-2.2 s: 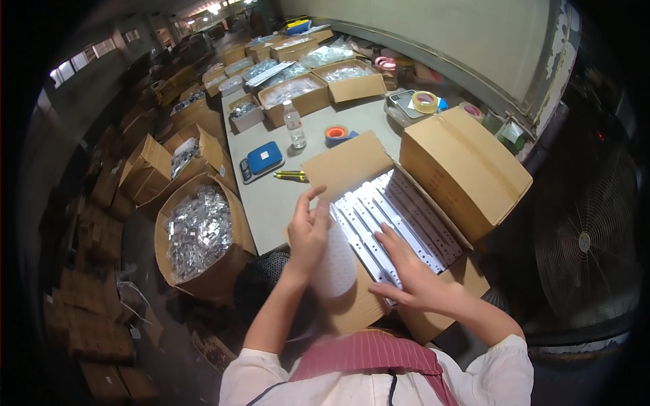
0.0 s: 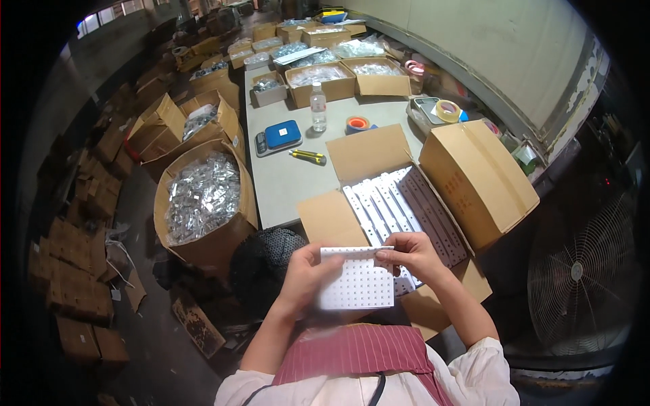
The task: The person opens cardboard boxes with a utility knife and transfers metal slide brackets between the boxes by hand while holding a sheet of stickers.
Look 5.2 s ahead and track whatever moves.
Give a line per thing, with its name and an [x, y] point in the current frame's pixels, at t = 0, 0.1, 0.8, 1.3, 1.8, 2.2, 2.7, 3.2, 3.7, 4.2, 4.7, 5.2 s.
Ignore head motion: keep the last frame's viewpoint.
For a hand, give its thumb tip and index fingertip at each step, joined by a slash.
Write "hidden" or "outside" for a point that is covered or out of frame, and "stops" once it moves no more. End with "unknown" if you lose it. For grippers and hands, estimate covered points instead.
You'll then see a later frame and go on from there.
white sticker sheet: [356, 279] [353, 278] [344, 282] [347, 287] [345, 286] [354, 291] [355, 292] [357, 293] [357, 292] [359, 293] [369, 294] [367, 291]
left hand: [344, 260]/[344, 251] [342, 259]/[343, 253] [332, 263]/[334, 256] [333, 268]/[336, 263] [333, 268]/[336, 263] [340, 271]/[339, 264] [344, 272]/[343, 266] [347, 274]/[346, 272] [347, 273]/[346, 270] [346, 273]/[346, 270] [360, 272]/[357, 269] [355, 270]/[355, 267]
right hand: [381, 254]/[382, 255] [379, 256]/[380, 254] [387, 248]/[384, 245] [384, 243]/[386, 239] [394, 247]/[395, 241] [375, 264]/[373, 255] [382, 271]/[380, 264] [405, 239]/[410, 233] [416, 225]/[419, 221] [418, 231]/[417, 221] [380, 270]/[378, 262] [405, 246]/[401, 241]

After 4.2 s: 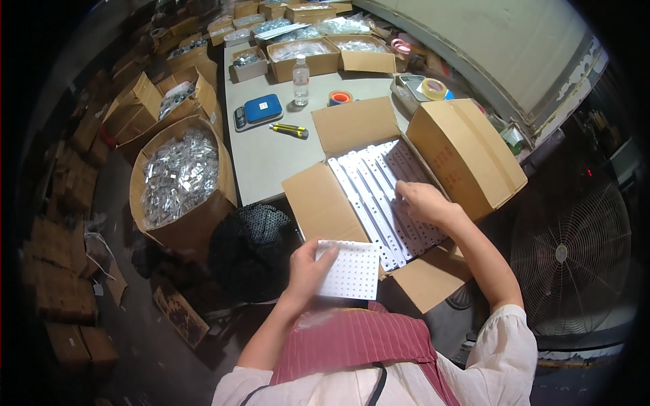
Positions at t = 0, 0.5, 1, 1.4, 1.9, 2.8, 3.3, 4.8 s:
white sticker sheet: [347, 270] [359, 271] [355, 267] [356, 269] [355, 269] [365, 265] [376, 255] [371, 249]
left hand: [334, 249]/[333, 247] [348, 248]/[345, 245] [343, 246]/[342, 243] [345, 245]/[344, 244] [343, 247]/[344, 245] [351, 239]/[358, 240] [364, 222]/[373, 225] [355, 216]/[366, 223]
right hand: [405, 206]/[405, 196] [371, 245]/[368, 236] [393, 221]/[390, 215] [416, 209]/[412, 204] [413, 206]/[410, 201] [419, 202]/[415, 193] [396, 207]/[394, 201] [430, 197]/[426, 193]

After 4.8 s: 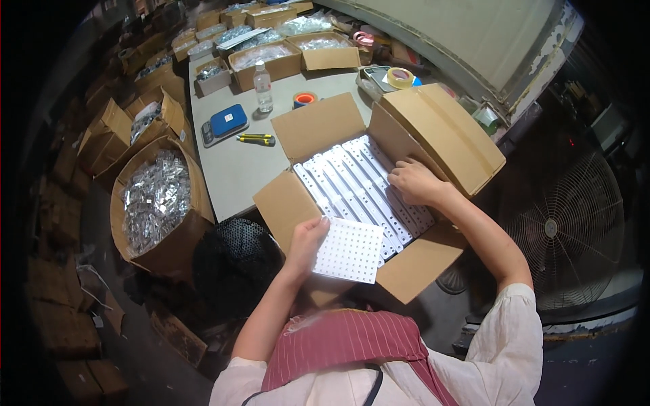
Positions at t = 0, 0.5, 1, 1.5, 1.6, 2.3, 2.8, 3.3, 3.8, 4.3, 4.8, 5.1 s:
white sticker sheet: [348, 251] [347, 248] [345, 247] [346, 248] [345, 247] [345, 245] [347, 244] [345, 243] [344, 243] [327, 240] [238, 258] [187, 238]
left hand: [327, 220]/[340, 225] [326, 220]/[339, 223] [325, 220]/[339, 223] [325, 219]/[338, 223] [325, 218]/[338, 222] [325, 219]/[338, 222] [326, 219]/[339, 223] [325, 218]/[338, 221] [324, 218]/[337, 221] [303, 221]/[315, 220] [214, 255]/[223, 249] [175, 243]/[181, 234]
right hand: [404, 189]/[400, 186] [411, 182]/[403, 178] [410, 184]/[402, 180] [401, 188]/[398, 185] [400, 196]/[398, 190] [392, 195]/[396, 191] [388, 198]/[395, 194] [397, 198]/[400, 193] [403, 205]/[398, 200] [412, 220]/[396, 198] [385, 238]/[372, 214] [379, 235]/[364, 210]

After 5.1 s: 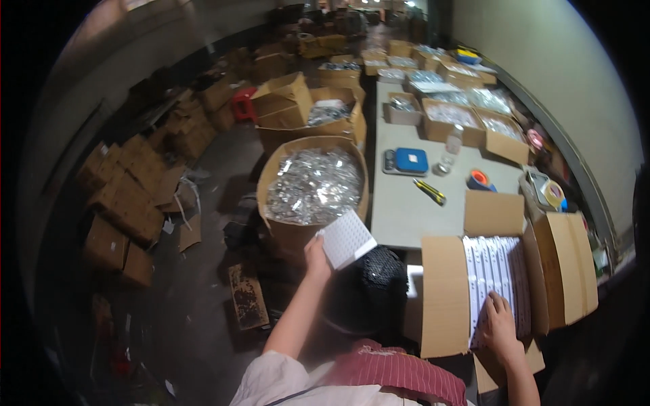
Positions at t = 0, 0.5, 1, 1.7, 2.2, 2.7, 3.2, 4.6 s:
white sticker sheet: [345, 240] [294, 189] [282, 180] stops
left hand: [322, 233]/[331, 230] [306, 199]/[306, 199] [264, 373]/[262, 374] [218, 388]/[218, 387] [171, 317]/[172, 318] [160, 282]/[161, 286] [169, 197]/[170, 200] [188, 124]/[184, 126]
right hand: [488, 324]/[490, 299] [489, 314]/[491, 295] [367, 357]/[356, 344] [236, 347]/[241, 343] [194, 274]/[193, 274] [193, 232]/[197, 231] [222, 206]/[227, 207] [238, 130]/[237, 132]

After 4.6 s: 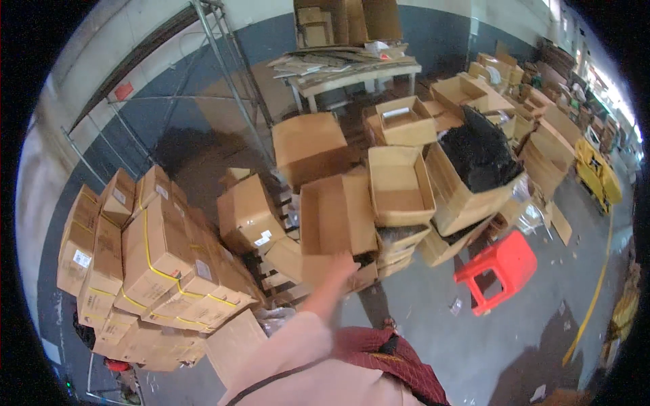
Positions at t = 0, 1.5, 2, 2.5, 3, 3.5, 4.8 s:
empty open cardboard box: [337, 215] outside hidden hidden hidden hidden hidden
left hand: [360, 264]/[348, 250] outside outside outside unknown
right hand: [426, 389]/[422, 390] outside outside outside outside outside unknown

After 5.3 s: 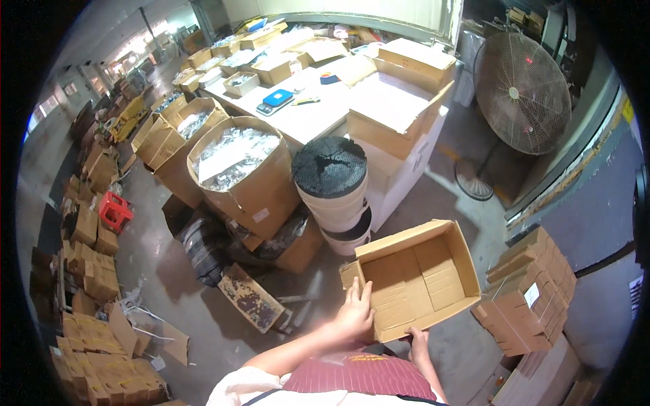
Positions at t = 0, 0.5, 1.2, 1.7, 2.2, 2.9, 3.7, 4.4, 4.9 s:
empty open cardboard box: [414, 281] [377, 202] [259, 164] [306, 131] [329, 147] [331, 139] stops
left hand: [373, 312]/[367, 282] [320, 271]/[301, 245] [223, 208]/[219, 205] [287, 173]/[266, 161] [322, 168]/[298, 166] [359, 158]/[325, 158] [327, 186]/[323, 173] [330, 180]/[314, 164] [331, 174]/[313, 160]
right hand: [411, 329]/[410, 325] [396, 282]/[405, 260] [300, 186]/[315, 152] [357, 136]/[350, 110] [389, 157]/[374, 147] [392, 153]/[370, 143] [411, 107]/[408, 100] [406, 123]/[405, 110] [406, 121]/[410, 112]

